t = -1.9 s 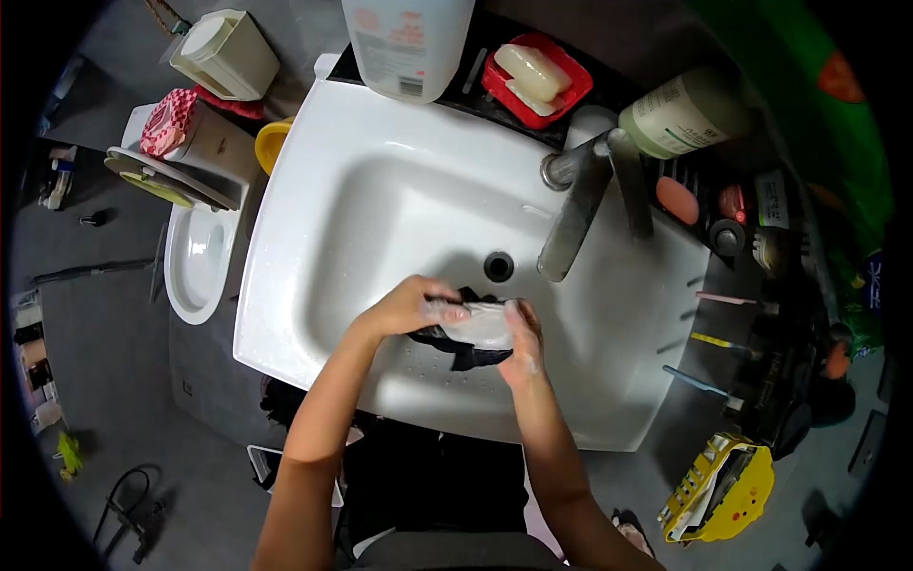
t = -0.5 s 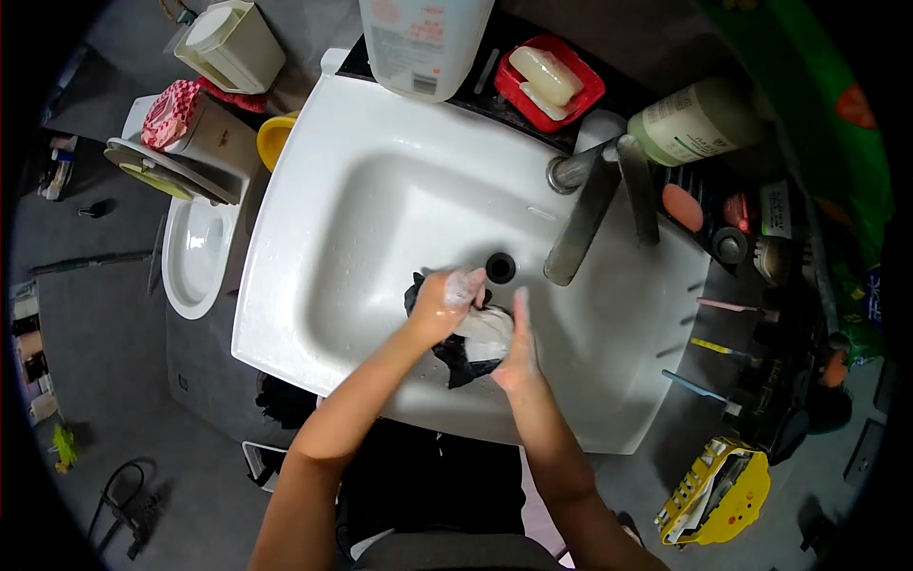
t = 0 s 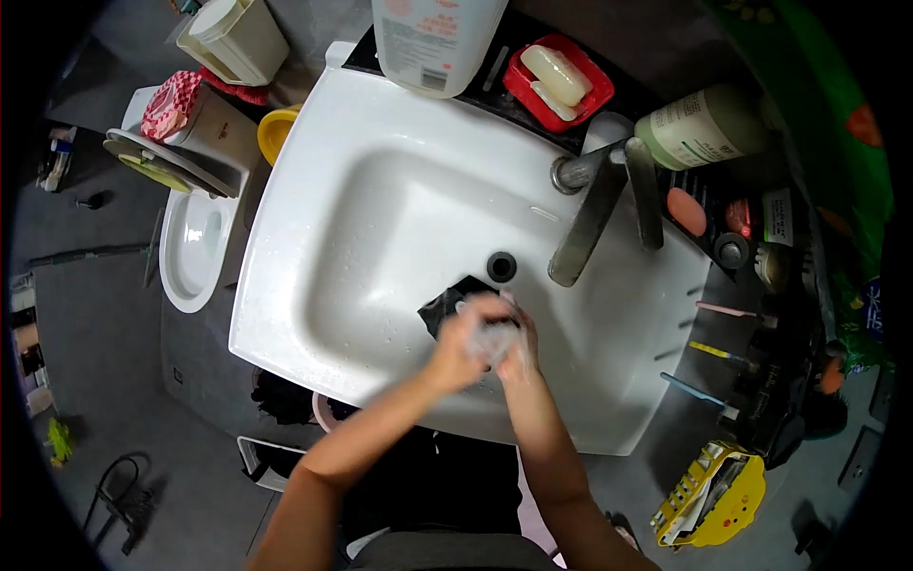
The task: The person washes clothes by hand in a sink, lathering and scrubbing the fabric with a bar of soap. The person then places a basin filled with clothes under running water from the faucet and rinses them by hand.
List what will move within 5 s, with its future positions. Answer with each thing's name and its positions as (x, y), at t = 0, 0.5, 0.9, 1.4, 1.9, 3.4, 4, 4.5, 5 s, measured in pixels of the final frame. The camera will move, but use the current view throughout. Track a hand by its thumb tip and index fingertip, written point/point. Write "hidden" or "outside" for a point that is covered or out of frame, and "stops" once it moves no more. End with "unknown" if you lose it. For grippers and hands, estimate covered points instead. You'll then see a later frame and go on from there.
black underwear with white lining: (462, 308) (456, 307) (463, 336) (467, 299) (458, 298) (462, 308) (473, 317) (480, 307) (450, 338)
left hand: (505, 337)/(503, 310) (520, 333)/(503, 340) (493, 273)/(478, 280) (459, 333)/(451, 328) (509, 353)/(498, 352) (524, 359)/(517, 362) (453, 290)/(440, 283) (430, 293)/(423, 300) (497, 308)/(485, 316)
right hand: (511, 295)/(497, 298) (501, 288)/(479, 293) (496, 302)/(469, 304) (513, 293)/(491, 283) (486, 283)/(463, 277) (487, 302)/(468, 292) (506, 297)/(478, 295) (535, 319)/(531, 305) (494, 285)/(479, 294)

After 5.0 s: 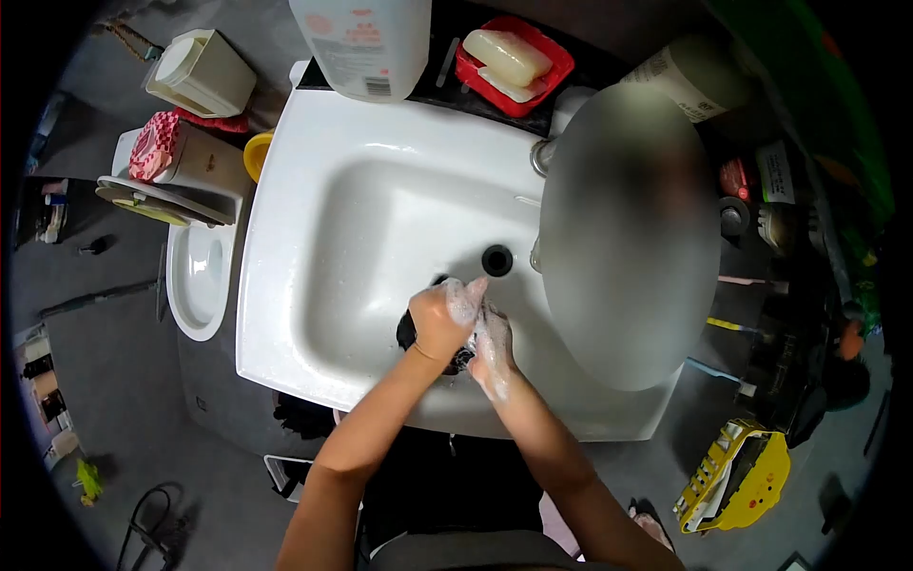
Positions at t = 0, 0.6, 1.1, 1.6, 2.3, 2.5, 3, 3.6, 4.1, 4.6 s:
black underwear with white lining: (445, 340) (460, 319) (441, 317) (438, 319) (468, 325) (446, 311) (457, 333) (459, 308) (472, 284) (467, 324)
left hand: (491, 304)/(479, 314) (446, 263)/(441, 283) (509, 344)/(493, 346) (477, 289)/(464, 300) (440, 286)/(445, 288) (523, 355)/(504, 348) (456, 269)/(446, 280) (521, 367)/(512, 360) (496, 326)/(468, 304) (445, 298)/(438, 295)
right hand: (482, 282)/(469, 293) (475, 308)/(468, 299) (481, 288)/(475, 302) (471, 297)/(455, 297) (515, 295)/(510, 300) (490, 283)/(481, 294) (472, 287)/(464, 308) (494, 312)/(476, 293) (485, 293)/(476, 285) (473, 321)/(468, 310)

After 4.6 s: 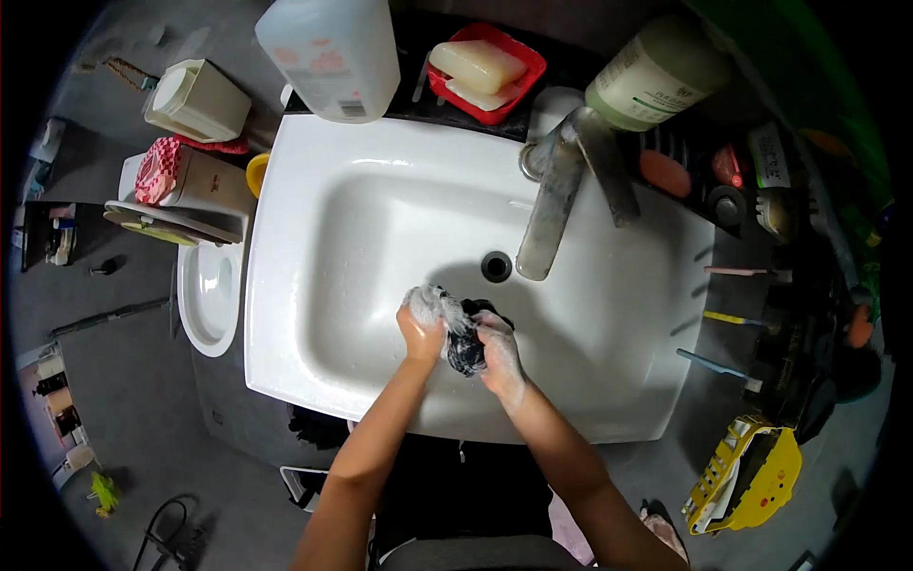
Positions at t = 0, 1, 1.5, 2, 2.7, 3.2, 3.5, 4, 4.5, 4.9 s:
black underwear with white lining: (465, 331) (478, 311) (465, 300) (469, 277) (448, 304) (473, 275) (460, 307) (459, 301) (459, 318) (473, 334)
left hand: (443, 307)/(435, 303) (464, 299)/(456, 313) (452, 271)/(448, 277) (469, 330)/(470, 318) (499, 349)/(487, 357) (474, 305)/(467, 278) (508, 324)/(486, 312) (467, 296)/(455, 276) (484, 295)/(472, 298) (474, 277)/(459, 284)
right hand: (471, 327)/(466, 317) (477, 312)/(472, 296) (497, 304)/(494, 289) (489, 313)/(471, 298) (482, 336)/(461, 318) (505, 301)/(491, 301) (505, 296)/(478, 287) (483, 297)/(465, 289) (477, 302)/(472, 291) (503, 291)/(481, 293)

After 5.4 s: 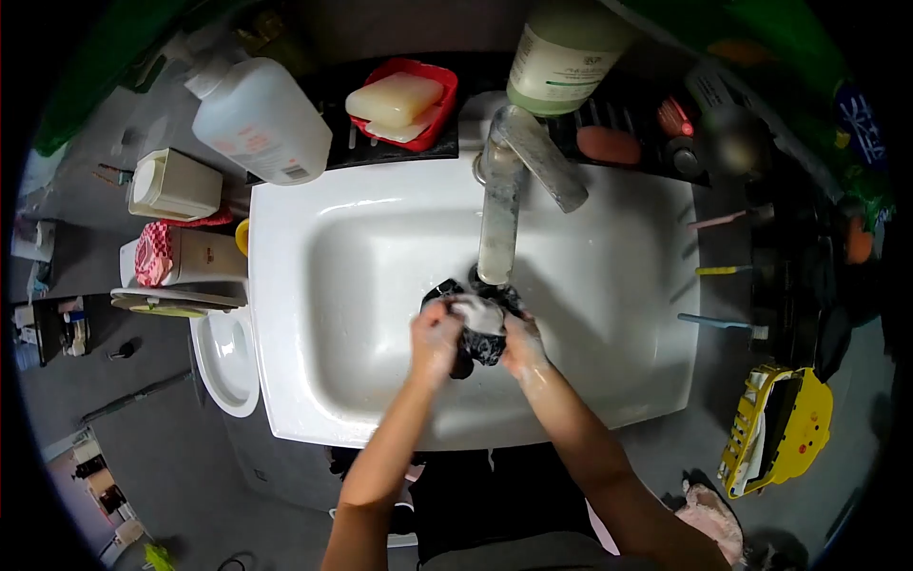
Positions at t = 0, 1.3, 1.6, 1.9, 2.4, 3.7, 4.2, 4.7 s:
black underwear with white lining: (474, 323) (455, 311) (451, 309) (450, 309) (479, 319) (465, 316) (474, 312) (474, 312)
left hand: (461, 321)/(463, 317) (510, 338)/(500, 343) (494, 316)/(492, 329) (492, 312)/(485, 322) (481, 291)/(499, 311) (467, 299)/(470, 286) (468, 283)/(475, 278) (481, 298)/(485, 291)
right hand: (493, 300)/(489, 293) (495, 304)/(490, 312) (497, 302)/(479, 309) (500, 304)/(484, 308) (574, 249)/(562, 240) (493, 279)/(485, 266) (510, 277)/(511, 289) (537, 297)/(536, 307)

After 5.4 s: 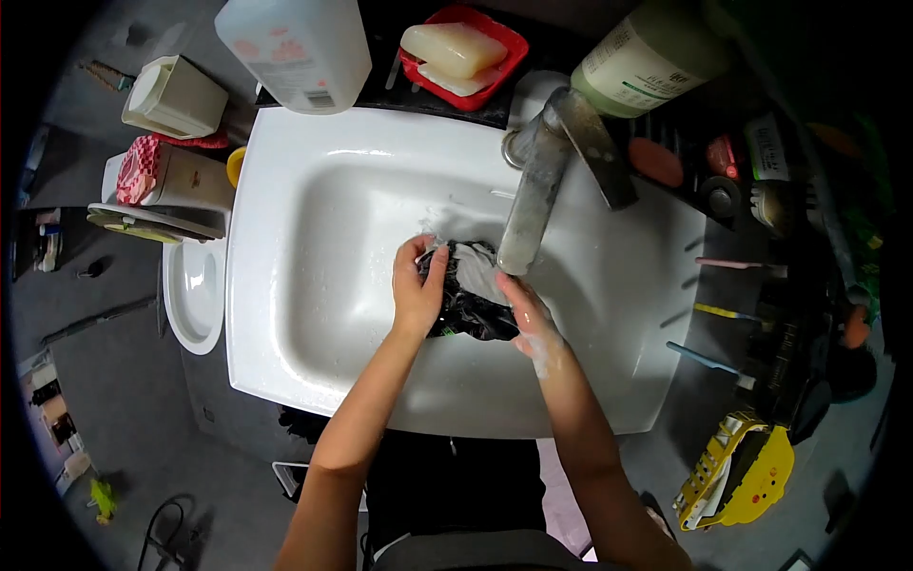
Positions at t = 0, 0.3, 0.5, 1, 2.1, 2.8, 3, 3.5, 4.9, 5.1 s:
black underwear with white lining: (471, 291) (477, 300) (479, 298) (469, 296) (464, 285) (471, 301) (465, 286) (477, 289) (579, 326) (580, 325)
left hand: (438, 246)/(431, 242) (481, 276)/(479, 286) (474, 273)/(475, 284) (462, 292)/(465, 281) (466, 281)/(475, 287) (465, 247)/(465, 243) (469, 274)/(472, 281) (460, 284)/(443, 297) (674, 206)/(676, 151) (665, 200)/(664, 154)
right hand: (502, 273)/(483, 271) (531, 276)/(514, 270) (543, 277)/(533, 268) (511, 280)/(510, 256) (530, 292)/(514, 281) (506, 294)/(489, 284) (509, 283)/(495, 269) (507, 300)/(514, 297) (613, 287)/(580, 267) (620, 291)/(588, 269)

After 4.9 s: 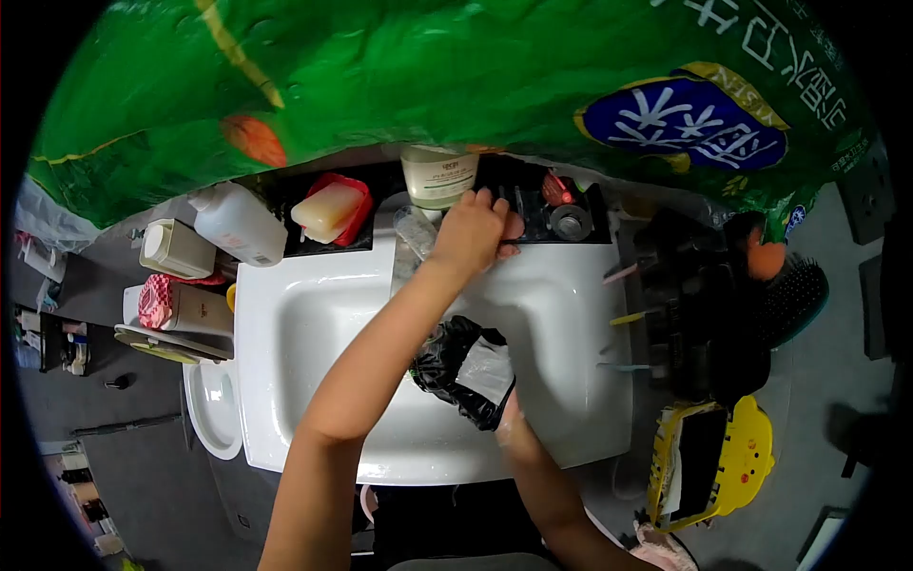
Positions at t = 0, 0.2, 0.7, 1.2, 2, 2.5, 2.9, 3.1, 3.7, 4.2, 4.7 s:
black underwear with white lining: (465, 370) (468, 369) (461, 364) (415, 385) (389, 375) (399, 363) (403, 387) (403, 378) (387, 376) (398, 372) (383, 373)
pink oval soap bar: (506, 226) (510, 227) (457, 375) hidden hidden hidden (439, 376) (432, 374) (433, 378) (434, 381) hidden
left hand: (513, 253)/(499, 210) (513, 250)/(501, 214) (464, 375)/(460, 346) (390, 385)/(384, 353) (422, 385)/(413, 389) (410, 372)/(410, 384) (412, 381)/(412, 373) (388, 365)/(391, 358) (420, 381)/(417, 386) (390, 348)/(388, 340) (426, 369)/(426, 380)
right hand: (489, 333)/(451, 326) (499, 334)/(461, 326) (482, 346)/(460, 344) (431, 366)/(412, 364) (421, 358)/(395, 361) (415, 355)/(417, 354) (445, 337)/(434, 360) (431, 346)/(427, 357) (423, 348)/(404, 359) (439, 349)/(426, 366) (436, 356)/(411, 362)

